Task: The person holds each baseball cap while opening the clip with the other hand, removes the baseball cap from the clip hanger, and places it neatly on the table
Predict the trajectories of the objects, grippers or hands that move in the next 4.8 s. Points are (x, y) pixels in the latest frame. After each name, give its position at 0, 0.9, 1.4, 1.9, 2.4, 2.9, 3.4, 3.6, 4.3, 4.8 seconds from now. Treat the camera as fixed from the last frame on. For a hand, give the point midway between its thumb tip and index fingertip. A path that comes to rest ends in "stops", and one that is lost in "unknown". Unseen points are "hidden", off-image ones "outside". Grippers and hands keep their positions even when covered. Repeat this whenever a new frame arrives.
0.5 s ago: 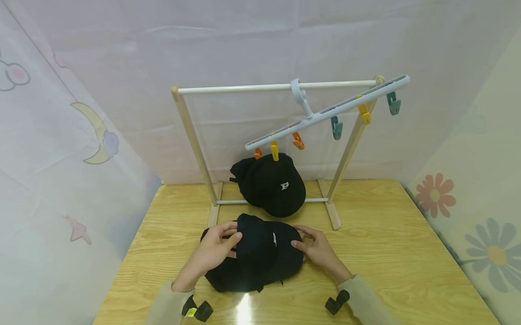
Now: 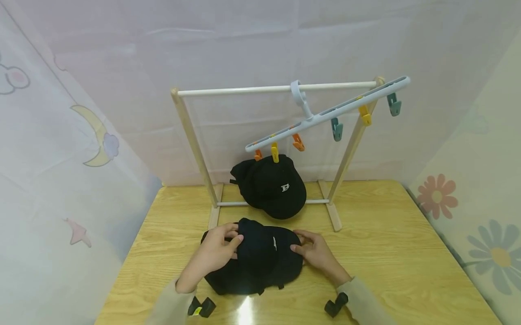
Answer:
left hand: (246, 234) (246, 234) (244, 231) (240, 223) (240, 214) (243, 206) (246, 200) (246, 198) (246, 192) (247, 187)
right hand: (297, 241) (298, 244) (301, 238) (300, 225) (298, 212) (295, 200) (292, 192) (291, 190) (290, 183) (289, 177)

